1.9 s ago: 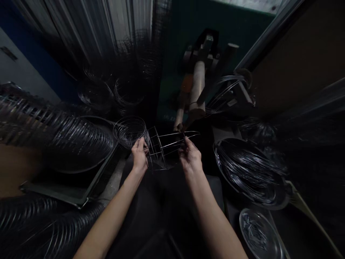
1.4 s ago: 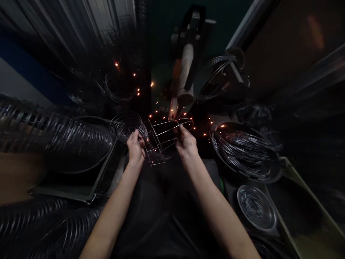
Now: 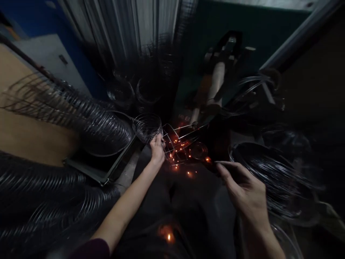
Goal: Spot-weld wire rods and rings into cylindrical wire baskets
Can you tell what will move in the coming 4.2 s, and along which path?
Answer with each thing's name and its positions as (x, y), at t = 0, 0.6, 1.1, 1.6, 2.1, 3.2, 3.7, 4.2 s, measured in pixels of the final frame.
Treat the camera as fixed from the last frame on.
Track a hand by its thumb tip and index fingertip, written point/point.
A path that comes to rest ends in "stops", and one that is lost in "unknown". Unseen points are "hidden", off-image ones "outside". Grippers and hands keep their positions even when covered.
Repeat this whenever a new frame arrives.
wire basket with arched handle: (178, 144) (171, 148) (175, 153) (186, 153) (179, 145) (179, 139) stops
left hand: (160, 134)/(159, 141) (164, 158)/(162, 166) (147, 148)/(156, 151) (164, 150)/(169, 152) (163, 142)/(163, 150) (157, 135)/(157, 147) (159, 132)/(157, 143) (159, 130)/(157, 141)
right hand: (218, 167)/(216, 164) (184, 141)/(184, 144) (183, 169)/(182, 168) (238, 208)/(236, 203) (266, 240)/(266, 241) (197, 135)/(199, 138) (197, 132)/(200, 135) (196, 131)/(199, 133)

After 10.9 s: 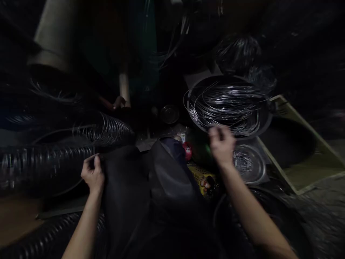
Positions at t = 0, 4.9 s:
left hand: (98, 156)/(98, 155) outside/(168, 257)

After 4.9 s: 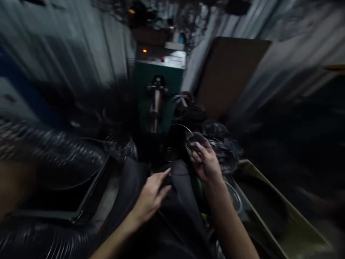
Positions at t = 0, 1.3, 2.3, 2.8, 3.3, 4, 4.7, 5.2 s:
round wire basket frame: hidden hidden hidden hidden (147, 159) (161, 155) (151, 162) (153, 164)
curved wire rod: hidden hidden hidden hidden hidden (210, 129) (154, 143) (157, 146)
left hand: (169, 193)/(170, 179) (74, 162)/(73, 158) (61, 226)/(44, 229) unknown

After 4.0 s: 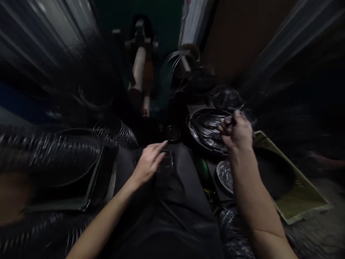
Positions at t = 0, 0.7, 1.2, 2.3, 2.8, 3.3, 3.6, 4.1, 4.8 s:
round wire basket frame: (162, 158) (152, 163) (155, 161) (151, 136) (148, 128) (147, 128) (146, 126) stops
curved wire rod: (237, 113) (151, 138) (156, 142) (146, 118) (145, 114) (148, 115) (147, 114) (148, 115) hidden
left hand: (164, 155)/(167, 142) (156, 138)/(157, 136) (154, 173)/(149, 149) (139, 145)/(139, 127) (137, 136)/(137, 120) (136, 134)/(136, 118) (136, 132)/(136, 116) (135, 131)/(135, 115) (136, 129)/(134, 113)
right hand: (232, 109)/(230, 117) (152, 158)/(152, 158) (151, 148)/(156, 148) (143, 115)/(149, 115) (140, 110)/(145, 109) (140, 108)/(145, 108) (139, 107)/(145, 107) (140, 106)/(145, 106) (201, 132)/(199, 132)

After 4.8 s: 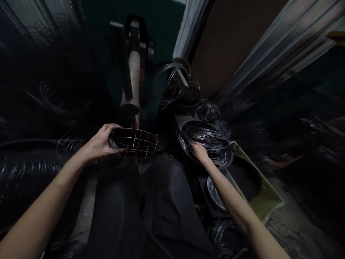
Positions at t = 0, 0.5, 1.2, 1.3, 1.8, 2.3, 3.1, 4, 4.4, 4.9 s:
round wire basket frame: (134, 142) (136, 146) (136, 146) (136, 146) (136, 146) (138, 146) (135, 145) (133, 144) (133, 144) (136, 151)
curved wire rod: hidden (210, 123) (188, 127) (186, 131) (196, 129) (153, 117) (133, 133) (131, 133) (130, 129) (141, 125)
left hand: (124, 149)/(122, 128) (167, 167)/(172, 157) (179, 152)/(180, 157) (176, 155)/(177, 159) (141, 168)/(142, 158) (121, 150)/(124, 130) (119, 152)/(118, 133) (116, 151)/(114, 133) (117, 151)/(115, 134) (119, 160)/(123, 142)
right hand: (192, 147)/(190, 146) (203, 126)/(202, 128) (180, 141)/(178, 143) (179, 143)/(176, 145) (185, 138)/(184, 140) (147, 120)/(150, 120) (134, 121)/(138, 121) (129, 120)/(136, 118) (129, 122)/(135, 120) (141, 110)/(145, 115)

